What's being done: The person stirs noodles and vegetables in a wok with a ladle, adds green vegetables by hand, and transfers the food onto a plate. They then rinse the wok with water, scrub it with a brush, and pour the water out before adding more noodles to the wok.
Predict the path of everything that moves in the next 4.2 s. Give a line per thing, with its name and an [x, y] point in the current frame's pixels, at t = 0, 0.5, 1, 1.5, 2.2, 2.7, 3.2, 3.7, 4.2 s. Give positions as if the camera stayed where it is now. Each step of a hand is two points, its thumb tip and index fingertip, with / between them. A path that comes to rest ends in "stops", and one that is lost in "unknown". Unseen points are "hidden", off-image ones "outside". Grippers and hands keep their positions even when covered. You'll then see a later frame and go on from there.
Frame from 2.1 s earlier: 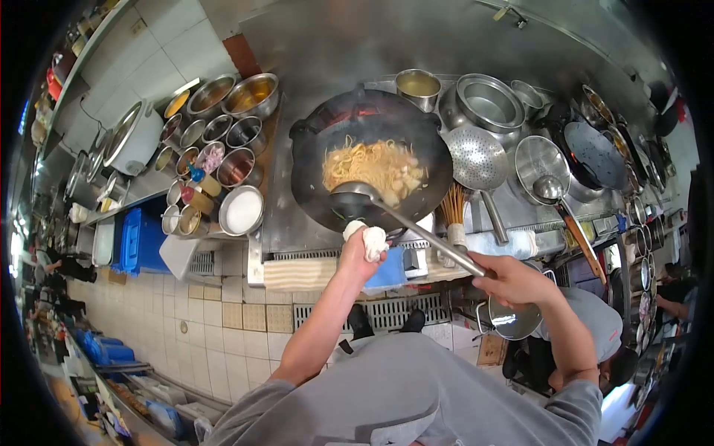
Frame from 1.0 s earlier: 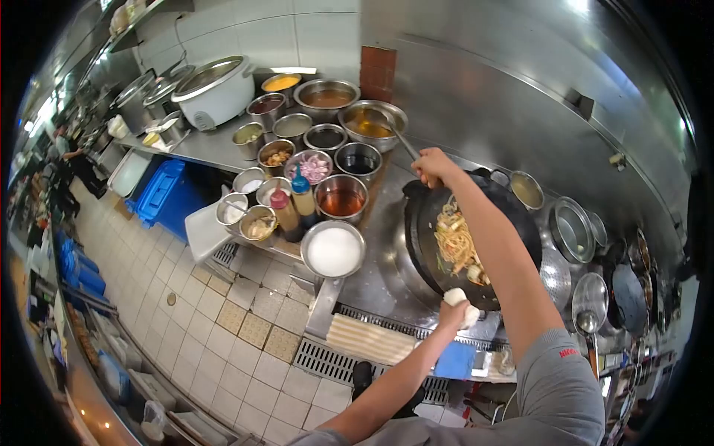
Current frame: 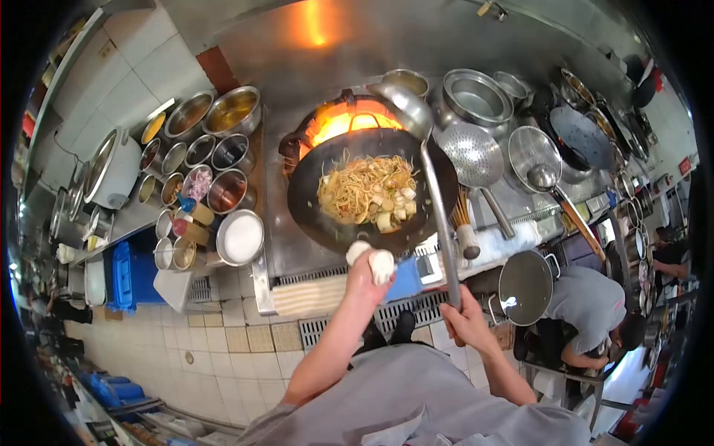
black wok: [371, 192] [379, 191] [376, 206] [381, 202] [368, 182] [377, 218] [366, 245] [401, 413] outside
long steel ladle with wooden grip: [433, 187] [426, 192] [422, 193] [424, 202] [447, 214] [444, 271] [390, 344] outside outside
rolled white cloth: [371, 260] [374, 276] [368, 289] [370, 269] [350, 261] [330, 302] [300, 308] [299, 405] outside
left hand: [371, 249]/[377, 249] [377, 265]/[383, 265] [371, 273]/[378, 273] [369, 256]/[378, 258] [356, 258]/[358, 253] [339, 295]/[343, 293] [306, 302]/[308, 304] [308, 410]/[313, 402] outside
right hand: [444, 308]/[443, 291] [456, 296]/[453, 284] [445, 295]/[445, 280] [444, 304]/[443, 291] [446, 282]/[453, 253] [470, 310]/[456, 302] [382, 383]/[387, 359] outside outside

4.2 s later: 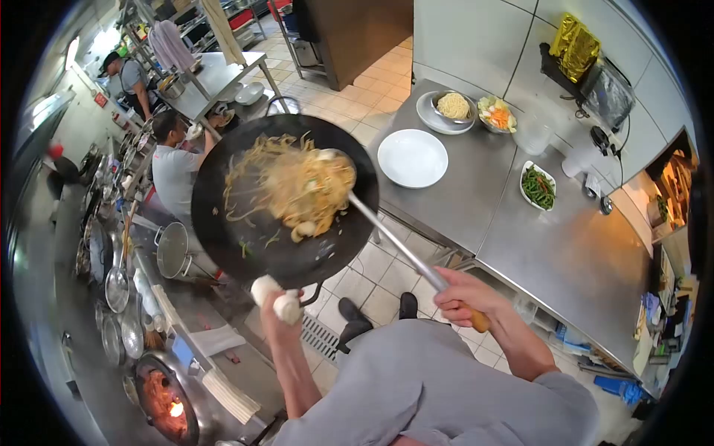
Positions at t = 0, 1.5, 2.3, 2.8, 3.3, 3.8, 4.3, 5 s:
black wok: [284, 201] [345, 103] [349, 97] [342, 102] [338, 98] [337, 99] [351, 93] [348, 89]
long steel ladle with wooden grip: [390, 236] [429, 160] [459, 190] [450, 199] [434, 175] [447, 179] [363, 133] [382, 154]
rolled white cloth: [277, 299] [299, 176] [317, 161] [307, 167] [295, 171] [300, 172] [315, 163] [305, 161]
left hand: [288, 296]/[286, 293] [305, 170]/[303, 169] [324, 155]/[314, 146] [315, 161]/[306, 155] [301, 164]/[296, 160] [305, 165]/[297, 158] [323, 158]/[312, 148] [313, 157]/[306, 148]
right hand: [442, 301]/[422, 275] [459, 227]/[458, 195] [489, 265]/[490, 236] [485, 264]/[483, 240] [469, 244]/[467, 215] [477, 259]/[481, 228] [384, 205]/[386, 174] [412, 230]/[418, 201]

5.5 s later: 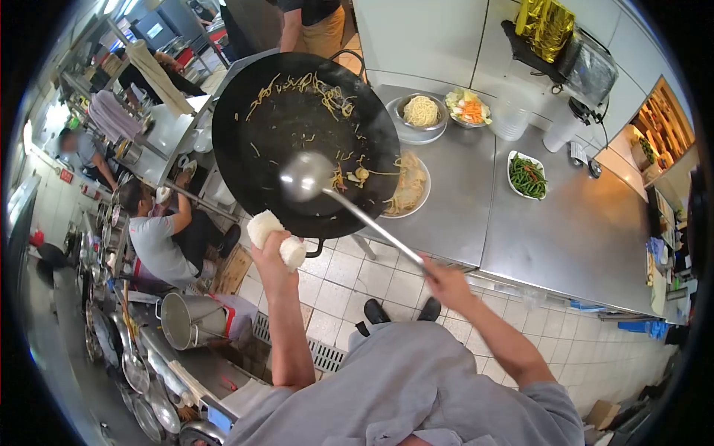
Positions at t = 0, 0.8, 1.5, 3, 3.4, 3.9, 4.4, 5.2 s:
black wok: [306, 145] [291, 149] [281, 154] outside outside outside stops
long steel ladle with wooden grip: [361, 216] [414, 200] [443, 211] [341, 267] [220, 346] [176, 444] outside [153, 429]
rolled white cloth: [278, 239] [254, 246] [250, 242] outside outside outside outside [291, 432]
left hand: [283, 232]/[272, 223] [256, 237]/[256, 236] [252, 236]/[254, 234] outside outside outside outside [281, 430]/[296, 438]
right hand: [428, 279]/[423, 253] [466, 269]/[461, 244] [502, 273]/[493, 251] [394, 292]/[406, 290] [273, 349]/[278, 343] [191, 427]/[188, 429] [167, 439]/[167, 438] [147, 407]/[148, 411]

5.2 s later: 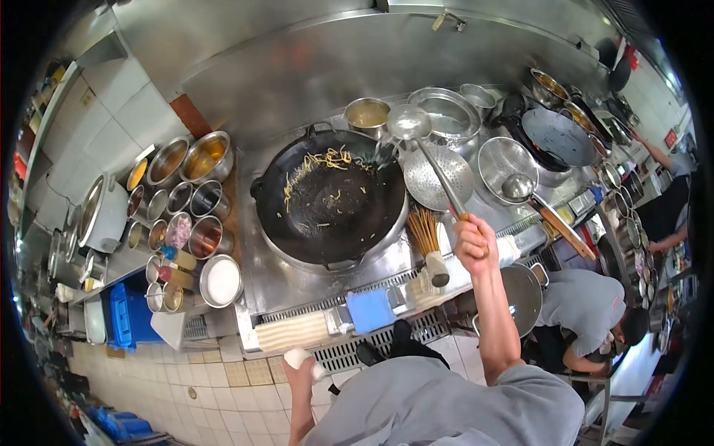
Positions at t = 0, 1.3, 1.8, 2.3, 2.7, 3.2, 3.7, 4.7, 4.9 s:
long steel ladle with wooden grip: [436, 169] [473, 184] [464, 235] [458, 243] stops
rolled white cloth: [302, 361] [348, 360] [350, 380] [317, 380] [307, 395] [305, 413] [300, 415] [323, 402] [333, 387]
bamboo wok brush: [428, 245] [428, 245] [428, 245] [425, 244] [430, 247] [296, 191] [292, 198] [344, 208] [329, 165]
left hand: [311, 358]/[294, 351] [358, 355]/[340, 353] [358, 375]/[334, 377] [326, 378]/[307, 375] [313, 389]/[297, 388] [309, 406]/[295, 408] [302, 408]/[291, 412] [325, 400]/[317, 392] [336, 382]/[329, 374]
right hand: [473, 214]/[467, 215] [518, 234]/[504, 229] [481, 295]/[484, 272] [429, 285]/[443, 256] [442, 272]/[447, 258] [305, 202]/[310, 192] [302, 220]/[307, 204] [374, 218]/[366, 204] [346, 166]/[349, 161]

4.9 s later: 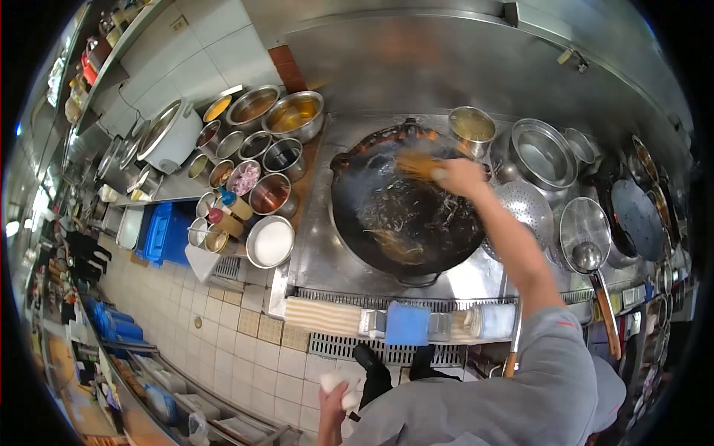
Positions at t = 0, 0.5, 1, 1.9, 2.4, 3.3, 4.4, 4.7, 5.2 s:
rolled white cloth: [339, 387] [411, 286] [383, 276] [385, 275] [380, 270] [381, 299] [361, 327] [369, 325] [384, 275]
bamboo wok brush: [422, 167] [419, 163] [430, 158] [500, 188] [469, 233] [478, 246] [409, 248] [429, 240] [489, 299]
left hand: [345, 384]/[341, 372] [410, 274]/[413, 276] [387, 270]/[384, 268] [390, 266]/[389, 266] [383, 255]/[390, 261] [383, 289]/[387, 292] [363, 319]/[376, 317] [370, 318]/[381, 315] [388, 267]/[388, 268]
right hand: [440, 176]/[444, 171] [441, 181]/[443, 171] [452, 175]/[454, 171] [527, 213]/[528, 197] [486, 289]/[496, 267] [491, 312]/[500, 288] [431, 342]/[449, 306] [454, 336]/[471, 303] [514, 328]/[529, 319]

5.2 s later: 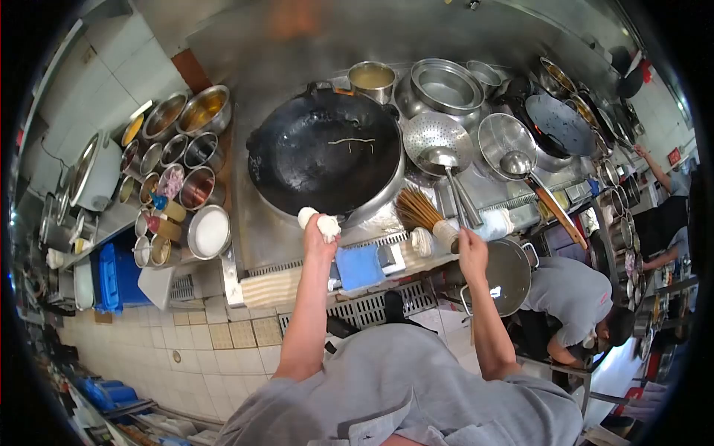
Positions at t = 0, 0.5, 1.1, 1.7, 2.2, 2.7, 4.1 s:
long steel ladle with wooden grip: [456, 201] [479, 153] [466, 116] [451, 162] [457, 196] [453, 186] [453, 186]
rolled white cloth: [319, 222] [319, 241] [316, 321] [315, 309] [311, 310] [287, 330] [283, 337]
bamboo wok brush: [428, 217] [430, 207] [430, 207] [430, 207] [430, 207] [390, 160] [331, 175]
left hand: [321, 213]/[321, 214] [316, 229]/[325, 230] [319, 311]/[317, 309] [318, 299]/[318, 296] [314, 300]/[315, 298] [288, 322]/[287, 319] [282, 328]/[282, 323]
right hand: [462, 233]/[474, 222] [478, 203]/[477, 198] [483, 143]/[469, 134] [478, 231]/[472, 206] [459, 236]/[468, 220] [432, 203]/[434, 175] [355, 183]/[358, 181]

